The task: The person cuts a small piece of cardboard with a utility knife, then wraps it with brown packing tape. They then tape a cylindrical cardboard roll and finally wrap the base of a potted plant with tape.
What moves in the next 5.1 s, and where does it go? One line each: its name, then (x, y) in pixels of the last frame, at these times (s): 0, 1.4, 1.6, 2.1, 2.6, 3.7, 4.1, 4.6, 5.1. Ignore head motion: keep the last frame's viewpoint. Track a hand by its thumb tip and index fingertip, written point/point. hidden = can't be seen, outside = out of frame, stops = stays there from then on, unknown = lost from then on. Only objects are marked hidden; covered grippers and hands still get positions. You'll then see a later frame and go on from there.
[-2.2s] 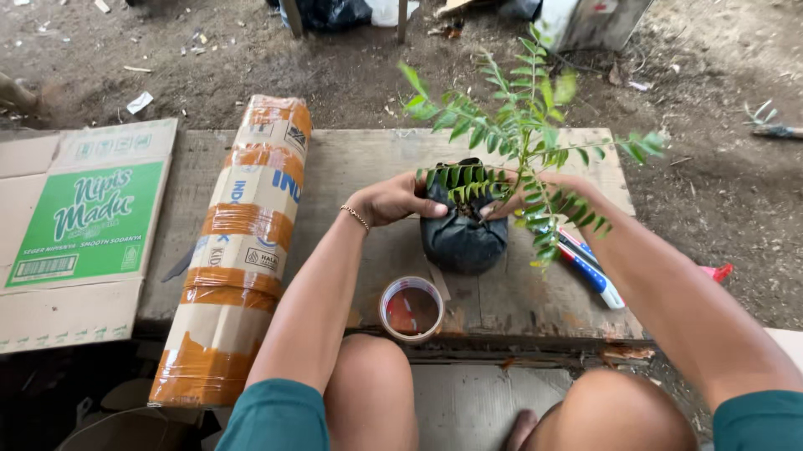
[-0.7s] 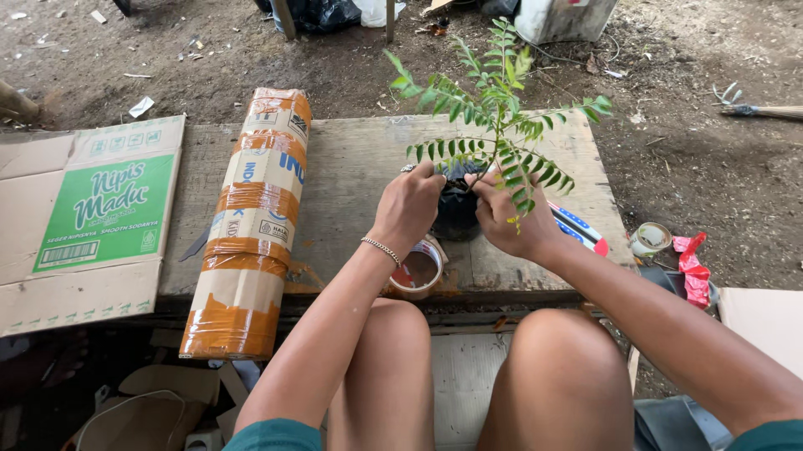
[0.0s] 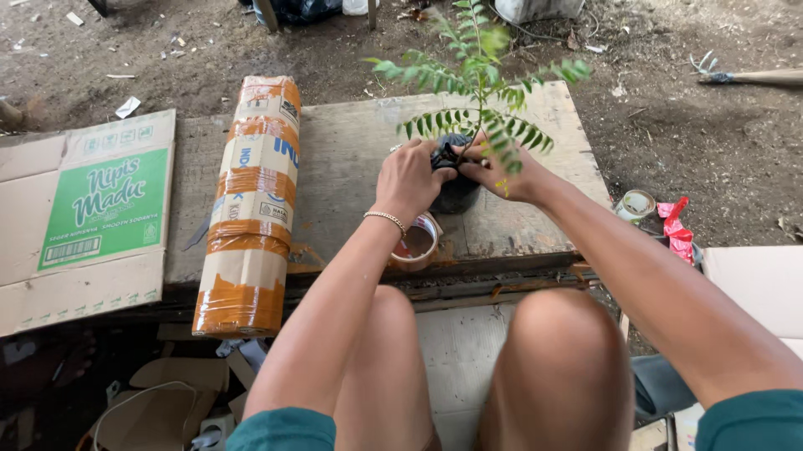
leafy seedling in black plastic bag: (457, 165) (431, 163) (434, 160) (434, 168) stops
roll of brown packing tape: (415, 242) (415, 242) (415, 242) (415, 242) (415, 242) (376, 269) (375, 216) (416, 233) (433, 260)
small cardboard strip: (426, 227) (426, 227) (426, 227) (426, 227) (426, 227) (426, 227) (390, 263) (421, 419) (421, 419)
left hand: (453, 175)/(439, 150) (427, 180)/(431, 167) (430, 170)/(431, 160) (422, 163)/(418, 169) (420, 195)/(401, 173) (380, 236)/(387, 234) (345, 195)/(346, 193) (393, 219)/(389, 205) (435, 231)/(390, 173)
right hand: (454, 166)/(446, 147) (441, 195)/(456, 163) (445, 195)/(452, 154) (462, 178)/(466, 157) (475, 213)/(476, 189) (458, 253)/(451, 234) (398, 306)/(397, 272) (513, 259)/(506, 251) (470, 191)/(474, 190)

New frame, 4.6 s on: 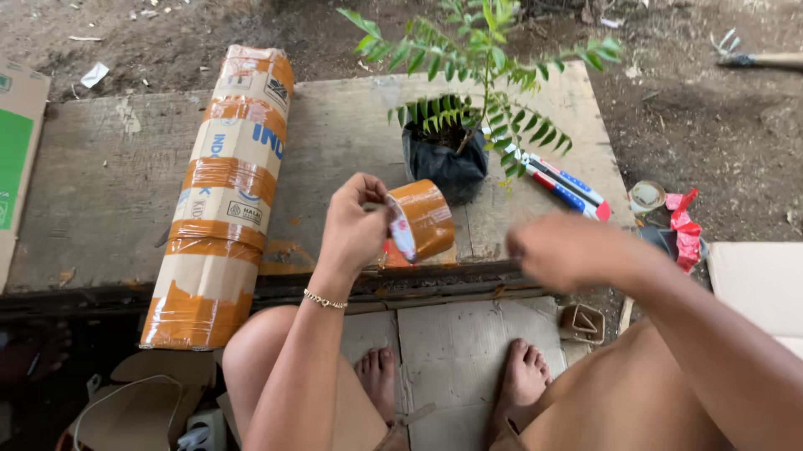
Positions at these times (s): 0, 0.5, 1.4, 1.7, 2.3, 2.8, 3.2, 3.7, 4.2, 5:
leafy seedling in black plastic bag: (445, 149) (443, 152) (424, 162) (427, 182) stops
roll of brown packing tape: (419, 222) (438, 246) (425, 294) (407, 280) (440, 274) (488, 276) (479, 311) (465, 277) (526, 339) (483, 273)
left hand: (393, 204)/(389, 189) (437, 217)/(389, 153) (432, 246)/(392, 160) (401, 245)/(362, 167) (438, 254)/(444, 255) (446, 321)/(421, 318) (459, 350)/(469, 320) (503, 309)/(487, 313) (510, 395)/(504, 337) (492, 335)/(476, 312)
right hand: (520, 250)/(512, 240) (474, 174)/(477, 172) (434, 162)/(450, 149) (512, 184)/(496, 190) (483, 253)/(454, 245) (497, 210)/(486, 237) (507, 209)/(474, 268) (526, 288)/(502, 275) (518, 312)/(521, 325) (540, 294)/(513, 270)

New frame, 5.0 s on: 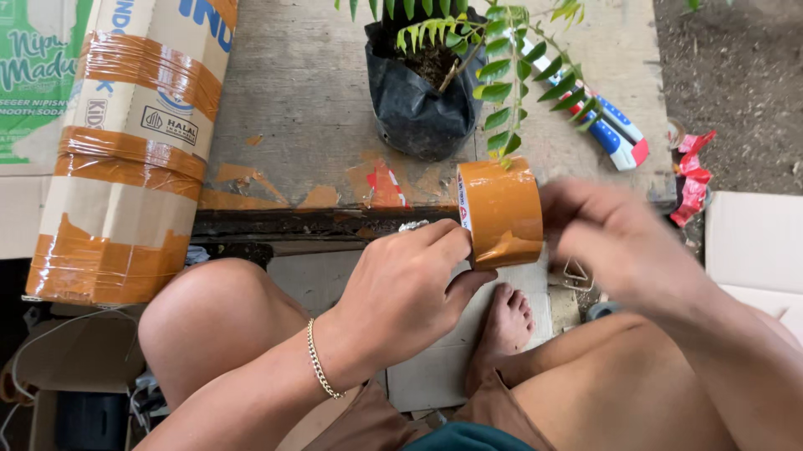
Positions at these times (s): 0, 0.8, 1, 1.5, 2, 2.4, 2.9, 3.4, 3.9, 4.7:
roll of brown packing tape: (501, 213) (516, 176) (513, 172) (509, 177) (505, 186) (506, 179) (485, 187) (478, 233) (476, 243) (453, 246)
left hand: (487, 283)/(470, 256) (460, 222)/(478, 199) (459, 219)/(473, 199) (468, 215)/(468, 213) (462, 216)/(456, 220) (452, 198)/(452, 180) (464, 224)/(449, 158) (464, 265)/(476, 166) (439, 214)/(442, 207) (414, 229)/(439, 167)
right hand: (547, 237)/(518, 207) (513, 235)/(511, 202) (511, 232)/(508, 198) (510, 239)/(508, 208) (501, 249)/(518, 226) (499, 234)/(501, 204) (498, 236)/(494, 201) (528, 254)/(488, 238) (499, 247)/(475, 243) (495, 282)/(472, 241)

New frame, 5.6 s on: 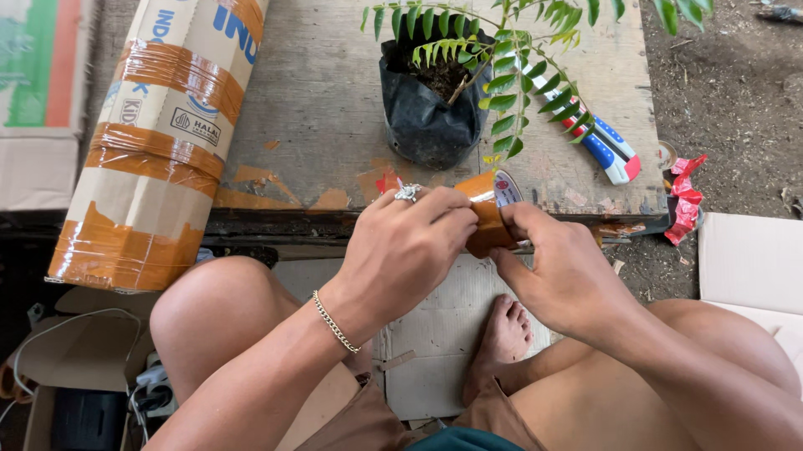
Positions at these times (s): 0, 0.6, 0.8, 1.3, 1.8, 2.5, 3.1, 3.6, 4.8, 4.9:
roll of brown packing tape: (491, 210) (482, 214) (479, 215) (476, 212) (485, 209) (486, 216) (478, 214) (375, 193) (378, 186) (381, 192)
left hand: (464, 233)/(464, 225) (457, 230)/(444, 225) (453, 234)/(442, 229) (441, 205)/(440, 192) (471, 221)/(466, 205) (430, 187)/(432, 195) (420, 189)/(394, 181) (356, 156)/(338, 151) (368, 161)/(346, 157) (374, 163)/(351, 161)
right hand: (498, 256)/(498, 222) (486, 256)/(484, 223) (483, 254)/(478, 223) (489, 241)/(483, 210) (495, 242)/(488, 210) (509, 241)/(505, 230) (459, 244)/(482, 233) (416, 197)/(407, 172) (372, 216)/(377, 136) (368, 231)/(381, 148)

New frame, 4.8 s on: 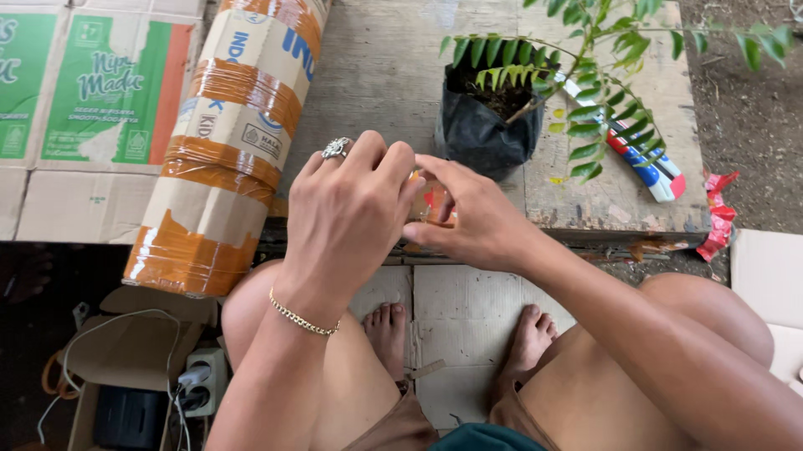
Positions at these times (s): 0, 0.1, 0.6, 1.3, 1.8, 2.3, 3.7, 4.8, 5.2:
leafy seedling in black plastic bag: (492, 115) (492, 115) (492, 115) (492, 115) (492, 115) (492, 115) (498, 97) (606, 67) (550, 82)
roll of brown packing tape: (420, 200) (422, 207) (422, 220) (478, 194) (457, 172) (475, 167) (498, 180) (470, 179) (470, 179)
left hand: (414, 177)/(396, 174) (421, 179)/(401, 178) (410, 174)/(380, 164) (399, 114)/(385, 119) (413, 104)/(412, 112) (429, 98)/(426, 105) (434, 80)/(436, 85) (458, 162)/(441, 109) (460, 160)/(446, 120)
right hand: (411, 229)/(417, 152) (405, 243)/(419, 162) (428, 275)/(437, 201) (436, 225)/(465, 194) (404, 210)/(414, 163) (420, 203)/(433, 161) (480, 232)/(502, 155) (605, 157)/(606, 175) (501, 137)/(519, 127)

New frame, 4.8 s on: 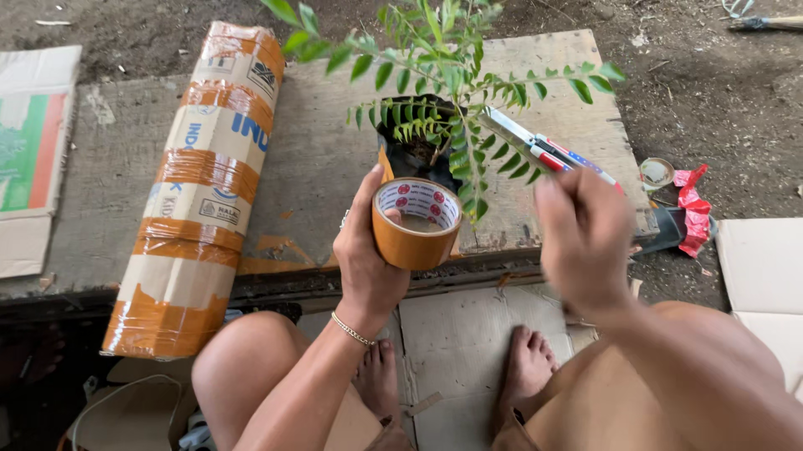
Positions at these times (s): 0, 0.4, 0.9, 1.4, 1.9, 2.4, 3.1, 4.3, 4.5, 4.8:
leafy seedling in black plastic bag: (420, 153) (421, 149) (423, 147) (417, 150) (416, 149) (405, 143) stops
roll of brown packing tape: (417, 223) (419, 222) (443, 220) (452, 208) (458, 197) (441, 188) (430, 161) (477, 171) (494, 171) (488, 167)
left hand: (404, 209)/(379, 167) (407, 207)/(389, 174) (438, 223)/(404, 174) (448, 218)/(404, 168) (453, 223)/(391, 173) (455, 192)/(384, 182) (457, 185)/(385, 180) (436, 183)/(413, 175) (430, 189)/(417, 173) (431, 191)/(415, 171)
right hand: (529, 188)/(535, 203) (450, 177)/(466, 165) (462, 183)/(459, 165) (491, 166)/(465, 169) (465, 216)/(456, 168) (458, 164)/(444, 152) (452, 118)/(444, 140) (473, 159)/(476, 167) (482, 166)/(490, 168) (476, 167)/(500, 171)

